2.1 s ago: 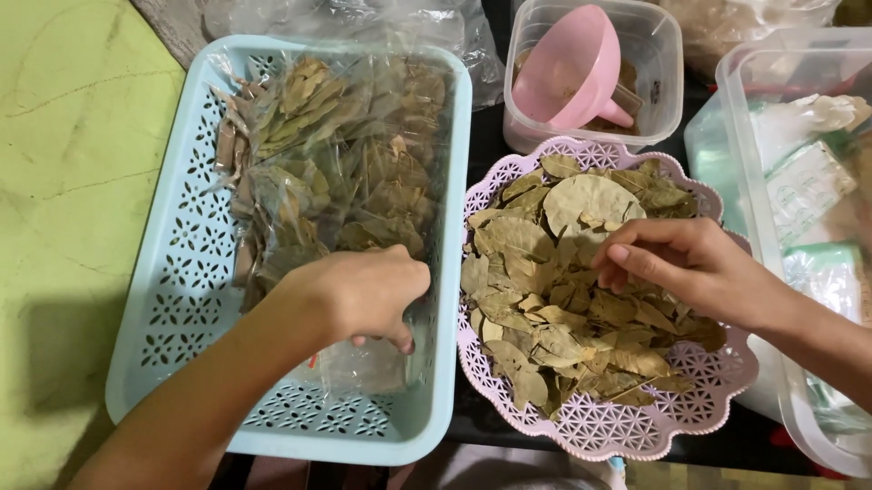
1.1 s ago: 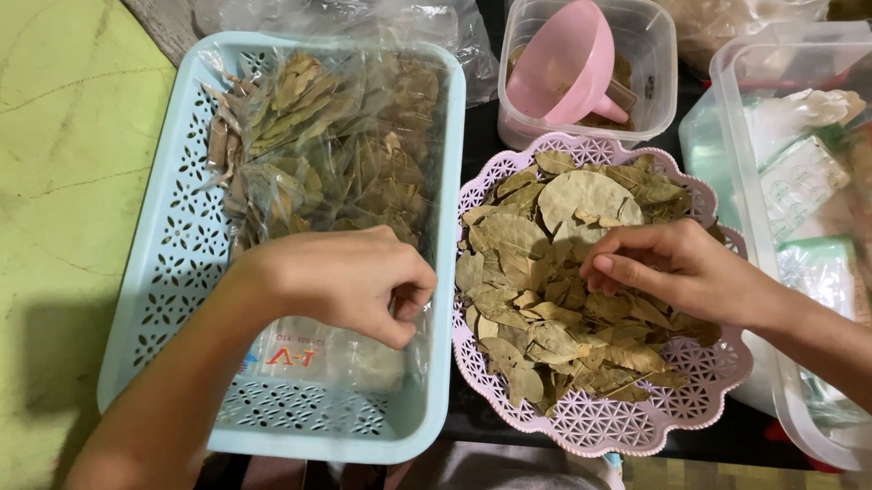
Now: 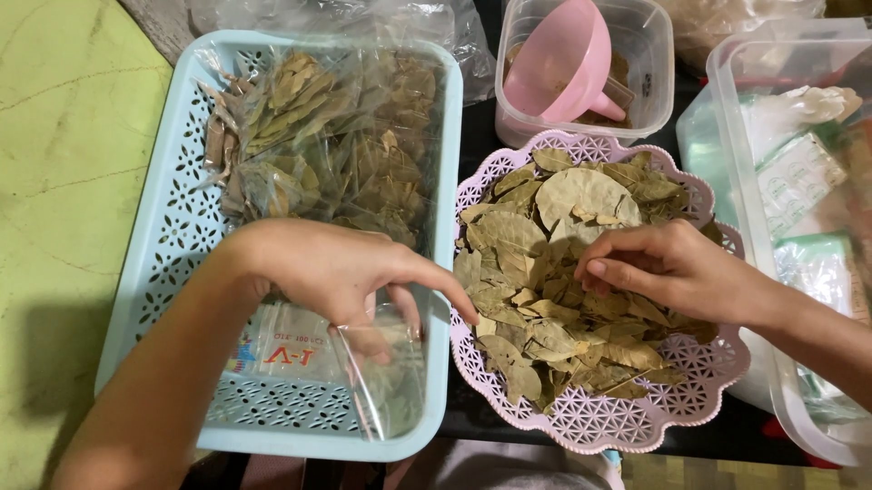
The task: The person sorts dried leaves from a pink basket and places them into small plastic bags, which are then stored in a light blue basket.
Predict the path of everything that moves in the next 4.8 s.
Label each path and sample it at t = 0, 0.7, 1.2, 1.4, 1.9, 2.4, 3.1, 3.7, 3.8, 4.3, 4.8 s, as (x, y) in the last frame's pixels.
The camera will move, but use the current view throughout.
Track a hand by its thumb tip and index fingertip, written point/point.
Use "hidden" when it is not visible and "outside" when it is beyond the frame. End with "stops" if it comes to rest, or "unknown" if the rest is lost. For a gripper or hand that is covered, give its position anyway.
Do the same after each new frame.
small clear plastic bag: (381, 370) (520, 315) (547, 330) (552, 323) (550, 331) stops
broad olive dried leaf: (507, 233) (507, 233) (507, 233) (507, 233) (507, 233) (507, 233) (507, 233) (614, 243) (635, 235) (643, 255) (647, 260)
left hand: (381, 366)/(468, 320) (532, 294)/(564, 229) (585, 323)/(585, 239) (562, 310)/(571, 308) (563, 328)/(556, 326) (564, 331)/(556, 326) (549, 343)/(549, 331) (559, 330)/(556, 322) stops
right hand: (594, 270)/(580, 283) (592, 269)/(576, 276) (588, 300)/(579, 291) (595, 290)/(592, 290) (597, 321)/(592, 280) (593, 332)/(583, 309) (568, 294)/(538, 248) (643, 236)/(646, 185) (658, 223)/(673, 168) (678, 241)/(701, 188) (679, 248)/(697, 204)

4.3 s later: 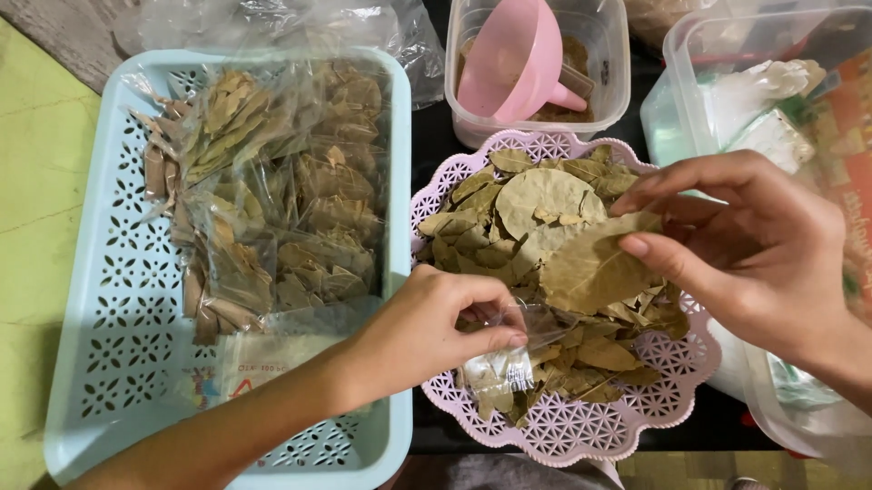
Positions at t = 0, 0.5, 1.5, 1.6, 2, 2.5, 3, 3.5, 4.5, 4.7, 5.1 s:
small clear plastic bag: (512, 348) (513, 348) (514, 324) (513, 324) (510, 327) (516, 321) stops
broad olive dried leaf: (597, 265) (600, 271) (530, 302) (527, 301) (515, 317) (512, 330) stops
left hand: (523, 344)/(521, 335) (523, 344)/(525, 332) (516, 307)/(519, 302) (515, 310)/(523, 296) (513, 311)/(527, 297) (521, 316)/(524, 308) (521, 315)/(523, 306) (520, 318)/(526, 309) (521, 319)/(527, 307) (520, 322)/(519, 314) (520, 312)/(524, 312)
right hand: (633, 246)/(653, 190) (634, 255)/(650, 206) (590, 292)/(550, 243) (591, 291)/(560, 237) (567, 335)/(540, 262) (597, 241)/(587, 224) (563, 303)/(529, 259) (569, 305)/(546, 271) (564, 321)/(533, 280) (570, 307)/(549, 285) (572, 299)/(534, 287)

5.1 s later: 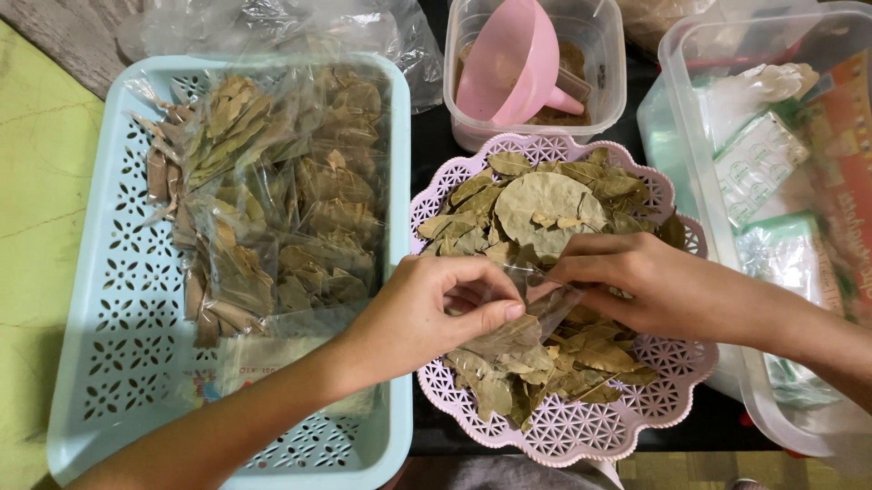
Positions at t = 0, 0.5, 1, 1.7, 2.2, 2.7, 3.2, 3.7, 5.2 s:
small brown dried leaf piece: hidden hidden hidden (572, 256) (606, 246) (572, 291) (605, 262) (549, 303) (523, 330)
left hand: (519, 314)/(522, 314) (521, 318)/(518, 316) (521, 320)/(518, 317) (519, 320)/(518, 314) (522, 329)/(524, 314) (526, 334)/(529, 315) (522, 335)/(521, 317) (522, 340)/(521, 324) (512, 308)/(523, 299)
right hand: (570, 301)/(533, 289) (569, 309)/(544, 276) (570, 299)/(553, 287) (591, 263)/(577, 238) (618, 260)/(627, 224) (594, 294)/(573, 277) (636, 254)/(636, 231) (570, 320)/(565, 293) (560, 339)/(534, 304)

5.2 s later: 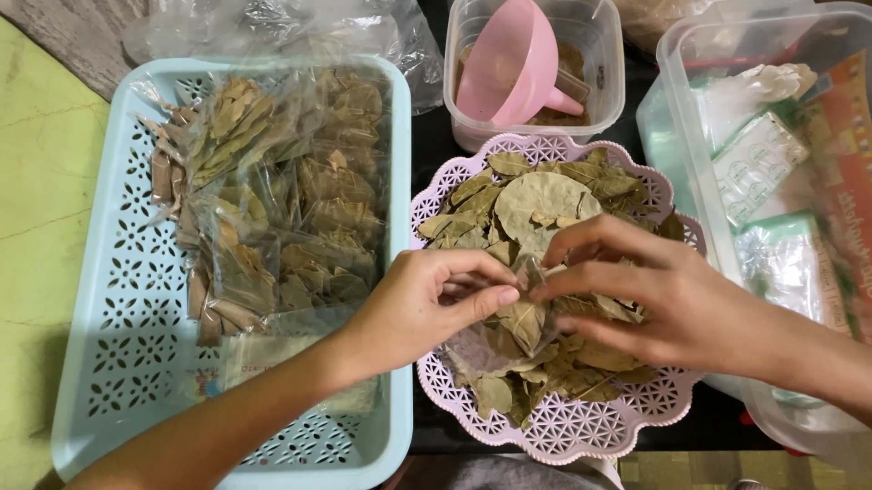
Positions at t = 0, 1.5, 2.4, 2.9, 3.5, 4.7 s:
small clear plastic bag: (501, 327) (508, 324) (520, 309) (514, 309) (516, 304) (514, 298)
left hand: (512, 303)/(523, 294) (518, 327)/(522, 299) (502, 315)/(521, 287) (498, 306)/(519, 283) (503, 311)/(522, 281) (509, 306)/(519, 273)
right hand: (560, 333)/(534, 299) (558, 347)/(519, 286) (575, 281)/(558, 271) (573, 285)/(549, 281) (562, 306)/(535, 284) (560, 291)/(538, 267)

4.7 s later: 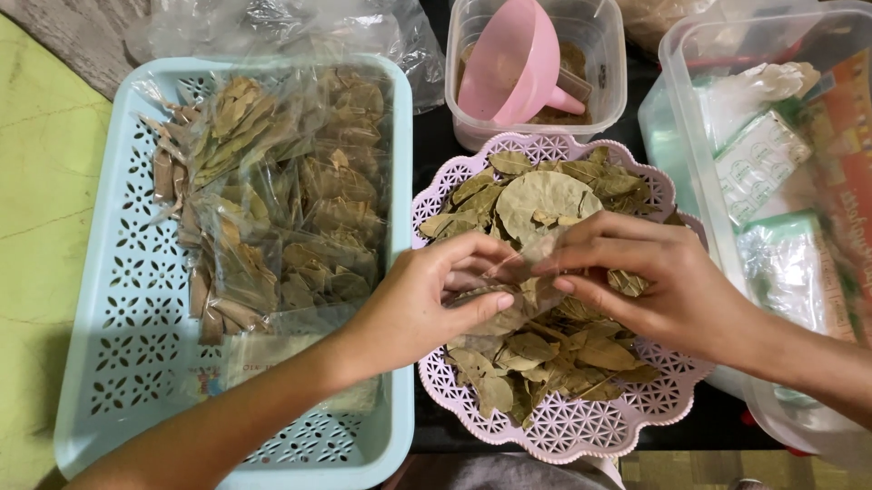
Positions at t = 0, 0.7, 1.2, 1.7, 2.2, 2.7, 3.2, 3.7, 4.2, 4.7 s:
oval tan dried leaf: hidden hidden hidden hidden (588, 221) (624, 207) (601, 234) (544, 267) (518, 291) (514, 294)
right hand: (562, 289)/(539, 265) (576, 284)/(543, 279) (631, 241)/(623, 206) (646, 235)/(619, 207) (650, 211)/(640, 196) (685, 175)/(686, 143) (661, 215)/(657, 185) (596, 275)/(606, 239) (567, 279)/(533, 262) (615, 334)/(575, 273)

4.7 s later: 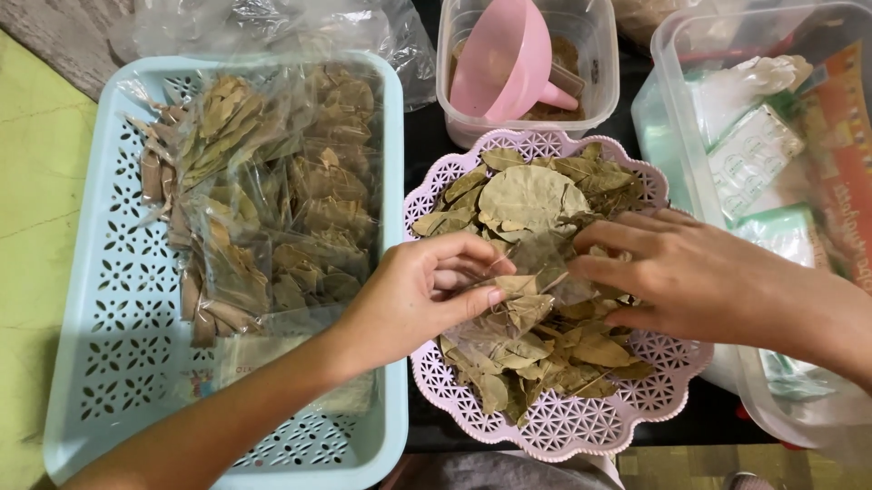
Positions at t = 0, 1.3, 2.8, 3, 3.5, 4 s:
narrow brown dried leaf piece: hidden hidden (596, 248) (590, 250) (536, 290) (527, 281)
right hand: (612, 331)/(572, 270) (563, 312)/(550, 284) (622, 253)/(617, 250) (621, 259)/(614, 254) (574, 303)/(536, 259) (603, 240)/(584, 243)

